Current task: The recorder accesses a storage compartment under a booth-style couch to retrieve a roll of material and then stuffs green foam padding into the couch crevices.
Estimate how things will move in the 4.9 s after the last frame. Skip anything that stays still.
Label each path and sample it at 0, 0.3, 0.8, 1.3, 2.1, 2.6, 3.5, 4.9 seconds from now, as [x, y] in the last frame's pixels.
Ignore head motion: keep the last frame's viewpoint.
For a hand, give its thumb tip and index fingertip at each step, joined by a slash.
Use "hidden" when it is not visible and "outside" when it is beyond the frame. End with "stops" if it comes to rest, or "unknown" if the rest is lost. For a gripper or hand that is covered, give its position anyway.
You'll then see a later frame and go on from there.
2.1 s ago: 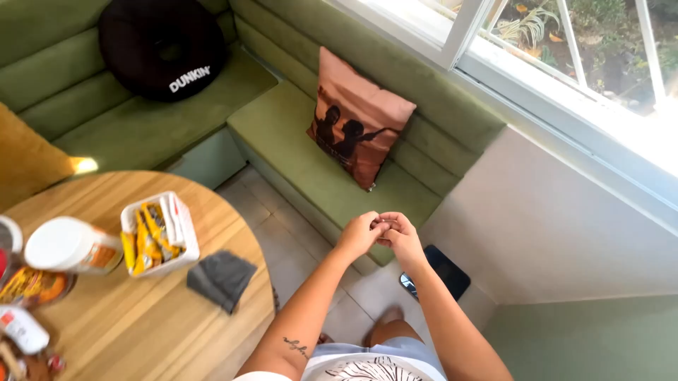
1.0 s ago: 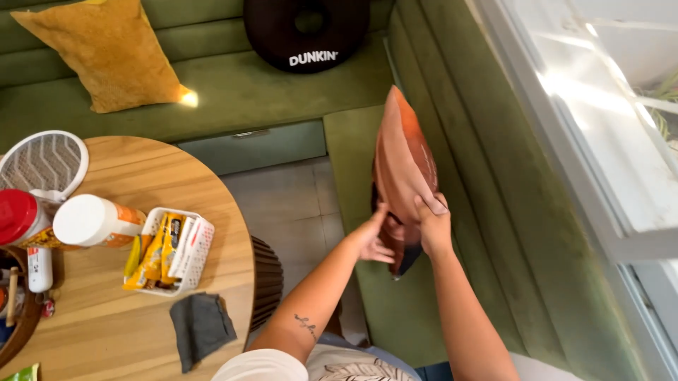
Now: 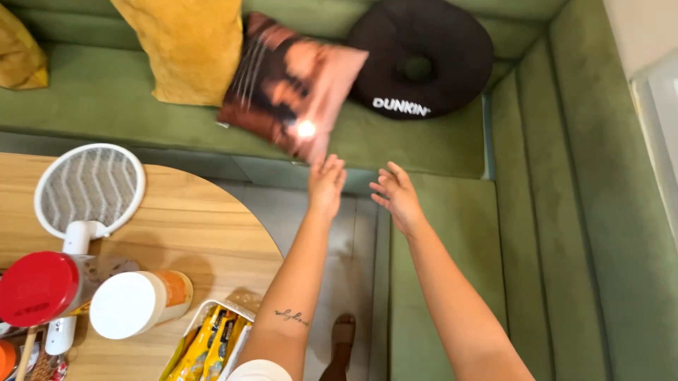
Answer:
pink printed throw pillow: [290, 90] [287, 117] stops
green seat cushion: [445, 280] [445, 280] [432, 259] [432, 282] [524, 316] [536, 313] [487, 261] [487, 261]
green padded backrest panel: [583, 233] [583, 233] [583, 233] [583, 233] [583, 233] [583, 233] [583, 233] [544, 291]
left hand: [336, 165]/[323, 153] [390, 219]/[387, 210] [393, 299]/[382, 296] [408, 312]/[402, 307] [515, 354]/[504, 346] [550, 358]/[533, 339] [449, 337]/[431, 305] [539, 346]/[507, 308]
right hand: [382, 178]/[390, 163] [416, 212]/[415, 202] [432, 304]/[430, 297] [405, 349]/[421, 323] outside/[522, 364] outside/[559, 370] outside/[477, 377] outside

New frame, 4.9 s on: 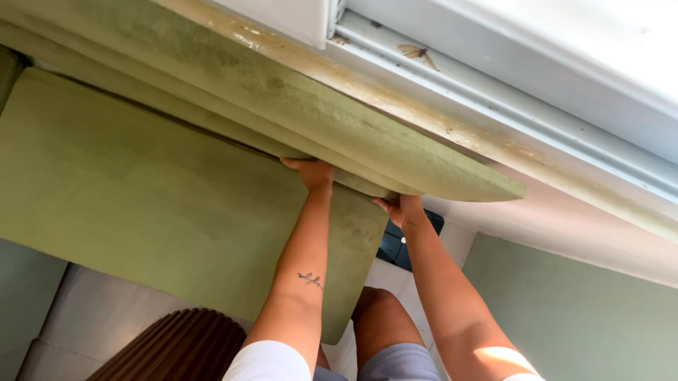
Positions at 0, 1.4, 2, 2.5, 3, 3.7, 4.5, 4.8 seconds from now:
green padded backrest panel: [265, 106] [265, 127] [241, 116] [238, 124] [211, 119] [199, 116] [205, 111] [215, 117]
left hand: [327, 145]/[280, 159] [209, 126]/[193, 134] [210, 127]/[194, 133] [193, 137]/[195, 142] [179, 141]/[212, 128] [166, 137]/[197, 120] [166, 133]/[194, 120] [186, 132]/[188, 131]
right hand: [400, 174]/[390, 180] [396, 199]/[393, 198] [424, 202]/[407, 199] [420, 194]/[404, 189] [416, 197]/[400, 193] [416, 194]/[404, 194] [418, 206]/[410, 201] [416, 202]/[404, 196]

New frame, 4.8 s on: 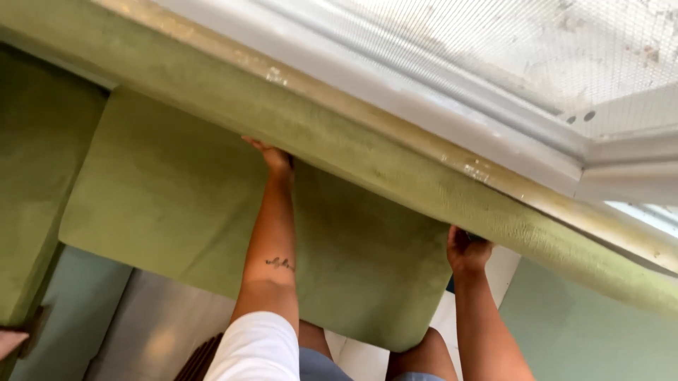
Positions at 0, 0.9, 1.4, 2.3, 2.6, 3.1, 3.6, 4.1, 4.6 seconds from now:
green seat cushion: [249, 217] [241, 244] [265, 252] [304, 279] [313, 300] [309, 362] outside outside outside
green padded backrest panel: [318, 132] [462, 220] stops
left hand: [251, 134]/[247, 130] [368, 241]/[351, 227] [331, 291]/[285, 325] [346, 297]/[322, 306] [353, 318]/[332, 315] [379, 365]/[356, 360] outside outside outside
right hand: [497, 223]/[479, 214] [455, 233]/[447, 228] [432, 254]/[436, 235] [418, 296]/[429, 259] [425, 304]/[430, 272] [440, 333]/[447, 298] outside outside outside

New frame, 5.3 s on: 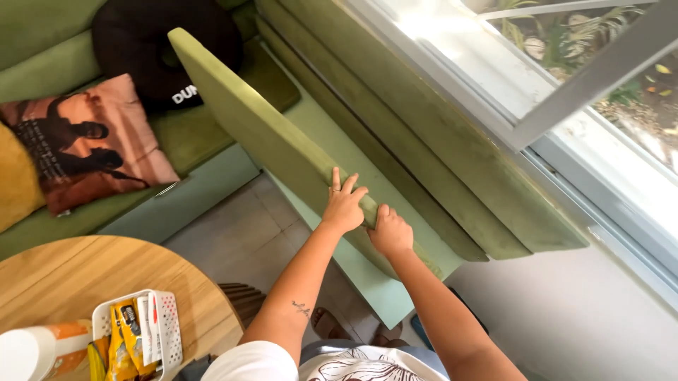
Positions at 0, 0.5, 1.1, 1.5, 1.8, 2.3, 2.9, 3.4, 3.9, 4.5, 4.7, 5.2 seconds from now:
green seat cushion: [302, 164] [366, 174] [395, 180] stops
mint green bench lid: [366, 190] [366, 190] [366, 190] [319, 214] [321, 215] [324, 211] [345, 198] [379, 186] [374, 174] [382, 176] [381, 181] [365, 162]
left hand: [355, 206]/[366, 191] [423, 216]/[431, 210] [388, 223]/[383, 208] [347, 249]/[340, 257] [348, 242]/[335, 257] [342, 242]/[338, 250] [371, 236]/[366, 244] [413, 220]/[402, 226] [416, 209]/[396, 209] [367, 184]/[361, 175] [352, 201]/[346, 192] [387, 228]/[387, 222]
right hand: [366, 232]/[384, 210] [431, 235]/[445, 234] [423, 230]/[413, 210] [389, 257]/[379, 245] [379, 256]/[372, 242] [367, 263]/[368, 242] [377, 266]/[380, 234] [419, 239]/[413, 219] [414, 221]/[414, 208] [406, 222]/[404, 200] [404, 222]/[403, 201] [400, 218]/[399, 198]

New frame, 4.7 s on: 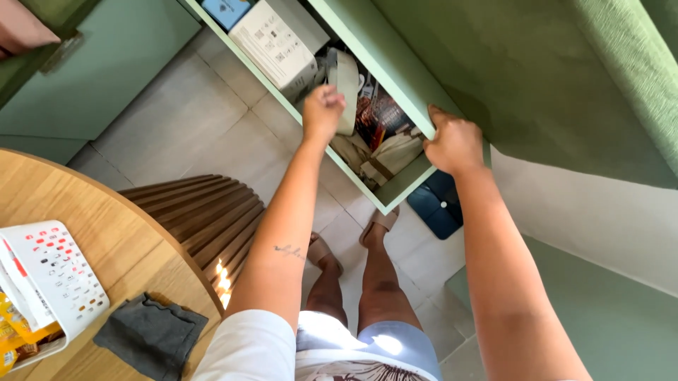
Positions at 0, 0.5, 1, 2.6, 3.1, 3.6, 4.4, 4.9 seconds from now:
mint green bench lid: [397, 69] [372, 26] [381, 33] hidden hidden [422, 65] [418, 47] [431, 46]
flat pink board: hidden hidden hidden [402, 73] [399, 69] [397, 66] [403, 65] [409, 56]
left hand: [345, 101]/[337, 86] [398, 144]/[397, 135] [404, 95]/[404, 93] [385, 40]/[379, 46] unknown
right hand: [429, 141]/[430, 106] [423, 134]/[424, 100] [389, 145]/[389, 141] unknown

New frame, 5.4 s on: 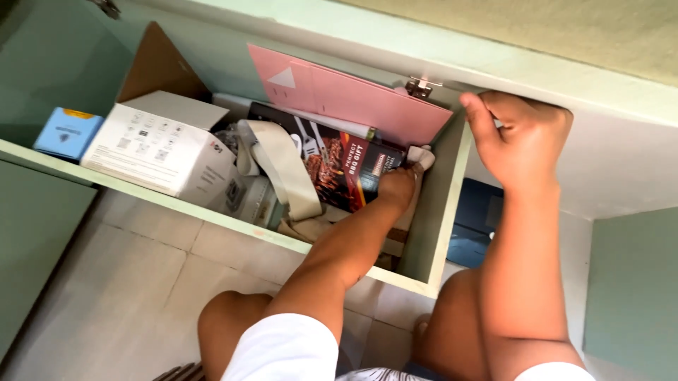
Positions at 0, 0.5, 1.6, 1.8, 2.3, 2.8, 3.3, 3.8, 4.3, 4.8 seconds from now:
mint green bench lid: [413, 44] [386, 48] [393, 44] [385, 33] [409, 14] [385, 28] [401, 71] [388, 70] [315, 72] [278, 99]
cream cloth bag with brown trim: [408, 201] [402, 206] [295, 170] [333, 213] [331, 158] [351, 160] [238, 144] [268, 136] [267, 132] [409, 256]
left hand: [405, 188]/[405, 173] [409, 195]/[409, 178] [290, 146]/[286, 131] [332, 207]/[333, 198] [320, 172]/[309, 160] [310, 119]/[309, 97] [210, 139]/[200, 134] [238, 135]/[217, 127] [275, 134]/[229, 109] [389, 177]/[307, 107]
right hand: [468, 98]/[474, 115] [459, 96]/[470, 110] [456, 91]/[469, 103] [462, 88]/[469, 97] [493, 82]/[495, 97] [477, 92]/[488, 106] [419, 107]/[426, 126] [405, 101]/[409, 126] [429, 107]/[428, 125] [564, 170]/[571, 138]

